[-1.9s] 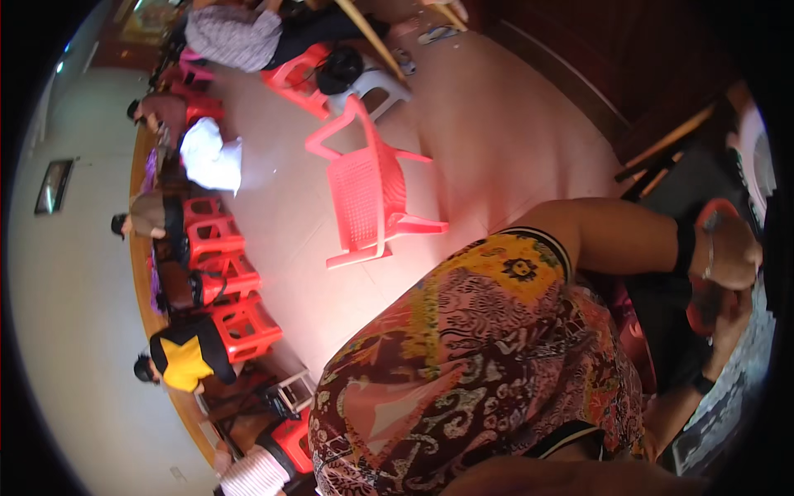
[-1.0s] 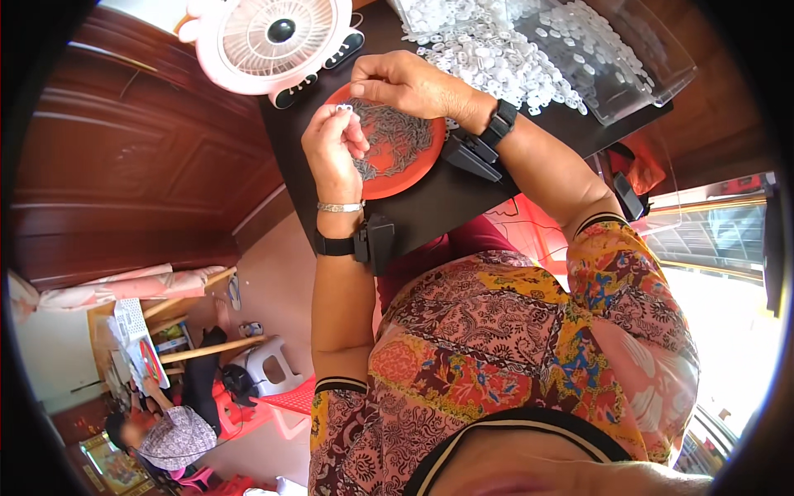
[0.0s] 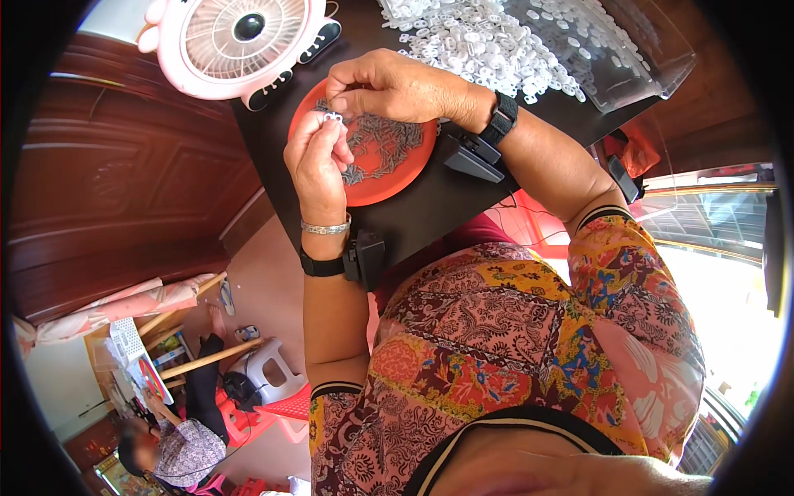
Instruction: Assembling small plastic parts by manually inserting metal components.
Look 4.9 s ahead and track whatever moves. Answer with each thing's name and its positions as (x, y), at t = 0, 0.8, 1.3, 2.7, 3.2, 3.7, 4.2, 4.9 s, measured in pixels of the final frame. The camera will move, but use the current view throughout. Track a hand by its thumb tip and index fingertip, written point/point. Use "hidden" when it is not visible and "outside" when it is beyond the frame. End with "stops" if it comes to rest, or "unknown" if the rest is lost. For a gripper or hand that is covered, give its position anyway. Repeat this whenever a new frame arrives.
white plastic buckle piece: (334, 118) (342, 119) hidden (314, 120) (319, 119) (328, 120) stops
left hand: (331, 120)/(342, 129) (339, 120)/(349, 134) (336, 120)/(346, 134) (308, 123)/(326, 127) (313, 122)/(329, 126) (326, 121)/(337, 132) (325, 121)/(339, 133) (319, 125)/(335, 121)
right hand: (336, 105)/(345, 106) (342, 108)/(352, 104) (333, 120)/(355, 112) (333, 107)/(316, 104) (333, 95)/(317, 93) (333, 99)/(319, 99) (333, 114)/(321, 108) (339, 132)/(326, 113)

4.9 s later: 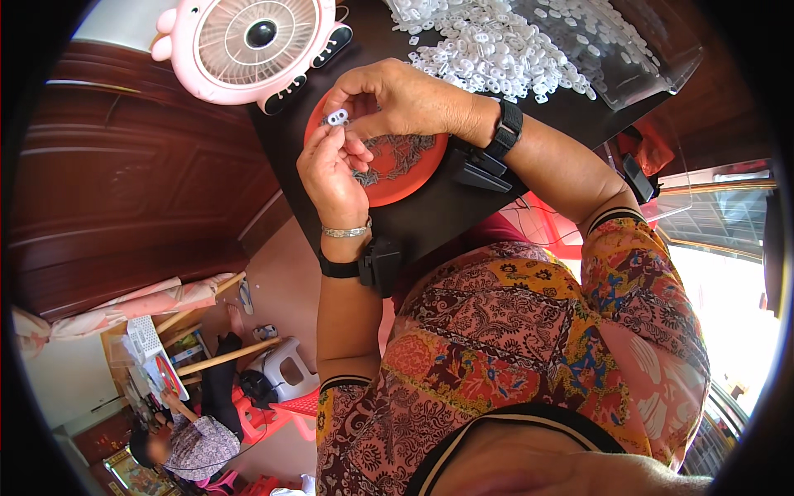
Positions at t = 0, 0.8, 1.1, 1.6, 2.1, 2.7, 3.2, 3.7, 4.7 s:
white plastic buckle piece: (337, 120) (342, 126) (341, 128) (380, 52) outside hidden hidden hidden hidden
white plastic oval cover: (336, 115) (341, 123) (340, 125) (379, 51) outside hidden hidden hidden hidden
left hand: (331, 128)/(347, 124) (322, 126)/(345, 128) (321, 129)/(342, 131) (321, 131)/(341, 146) (314, 129)/(340, 135) (319, 119)/(343, 125) (318, 118)/(341, 124) (319, 120)/(342, 126) (339, 117)/(357, 117)
right hand: (351, 135)/(337, 117) (352, 143)/(335, 123) (346, 147)/(331, 128) (345, 148)/(337, 133) outside unknown

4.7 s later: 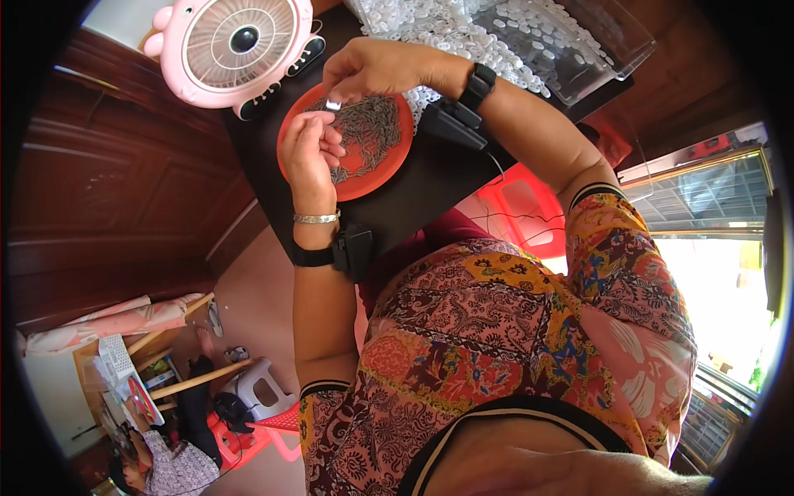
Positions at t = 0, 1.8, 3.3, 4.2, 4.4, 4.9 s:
white plastic buckle piece: (333, 105) (316, 122) (329, 126) (313, 122) (312, 123) (317, 120)
left hand: (313, 117)/(331, 118) (313, 125)/(323, 133) (329, 126)/(333, 143) (311, 124)/(319, 132) stops
right hand: (334, 99)/(338, 97) (326, 113)/(323, 115) (331, 117)/(345, 116) (389, 53)/(386, 51) (394, 43)/(390, 43) (441, 57)/(439, 48)

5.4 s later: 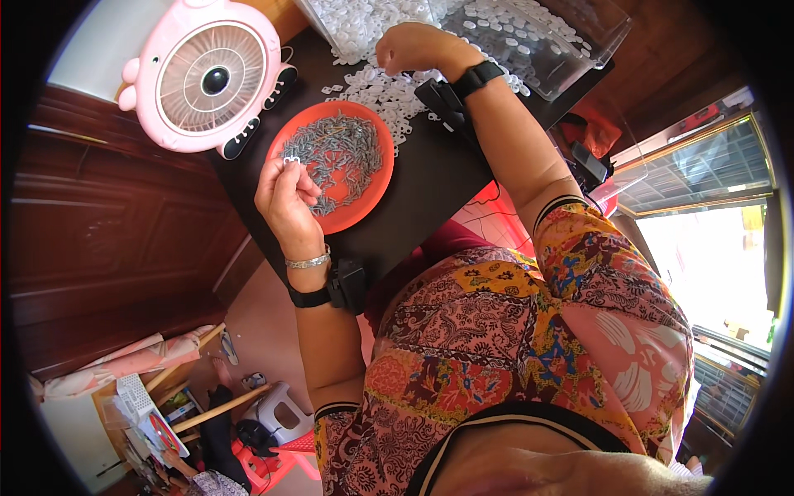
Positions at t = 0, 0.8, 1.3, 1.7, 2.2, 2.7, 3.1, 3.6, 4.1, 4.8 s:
white plastic oval cover: hidden hidden (328, 92) (298, 153) (294, 158) (289, 154) (288, 146) (288, 145) (289, 154) (294, 159)
right hand: (389, 68)/(388, 63) (392, 72)/(391, 67) (334, 91)/(331, 87) (305, 150)/(295, 147) (302, 163)/(292, 157) (294, 149)/(288, 148) (296, 147)/(291, 144) (295, 142)/(288, 143) (297, 155)/(292, 151) (310, 173)/(296, 161)

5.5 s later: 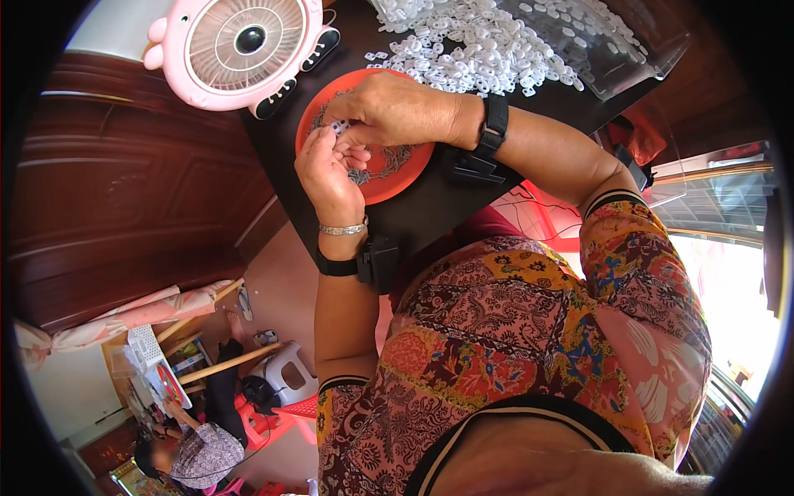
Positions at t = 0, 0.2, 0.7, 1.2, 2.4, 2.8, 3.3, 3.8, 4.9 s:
white plastic buckle piece: (340, 128) (340, 127) (332, 125) outside hidden hidden hidden hidden hidden
white plastic oval cover: (339, 125) (338, 126) (332, 125) outside hidden hidden hidden hidden hidden
white plastic buckle piece: hidden hidden hidden hidden hidden (385, 56) (340, 119) (338, 120) (309, 125)
right hand: (345, 148)/(335, 128) (343, 147)/(337, 130) (339, 131)/(327, 113) outside (438, 37)/(430, 33) (392, 64)/(397, 58) (358, 125)/(365, 118) (341, 117)/(346, 112) (368, 138)/(362, 127)

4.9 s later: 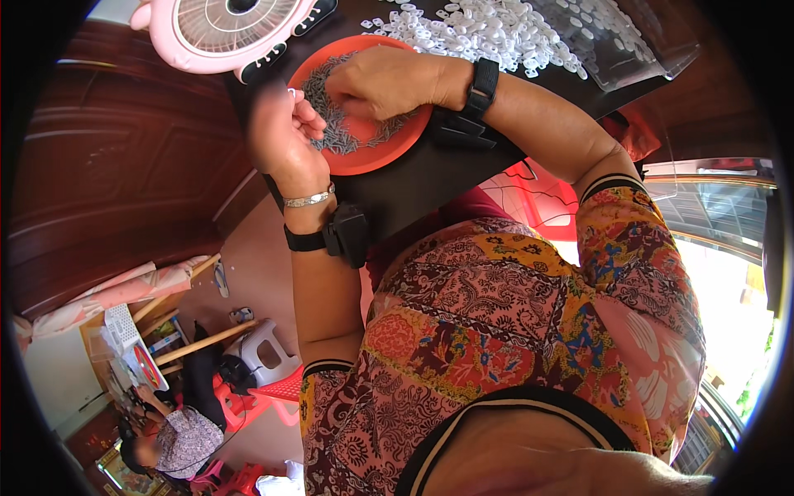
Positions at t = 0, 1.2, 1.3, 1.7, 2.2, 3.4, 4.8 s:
white plastic buckle piece: (292, 92) (284, 94) (285, 94) (290, 93) (314, 90) (317, 93) (306, 93)
right hand: (352, 109)/(347, 97) (362, 138)/(362, 130) (364, 137)/(362, 130) (351, 124)/(347, 114) (313, 60)/(312, 70) (307, 78)/(315, 91) outside

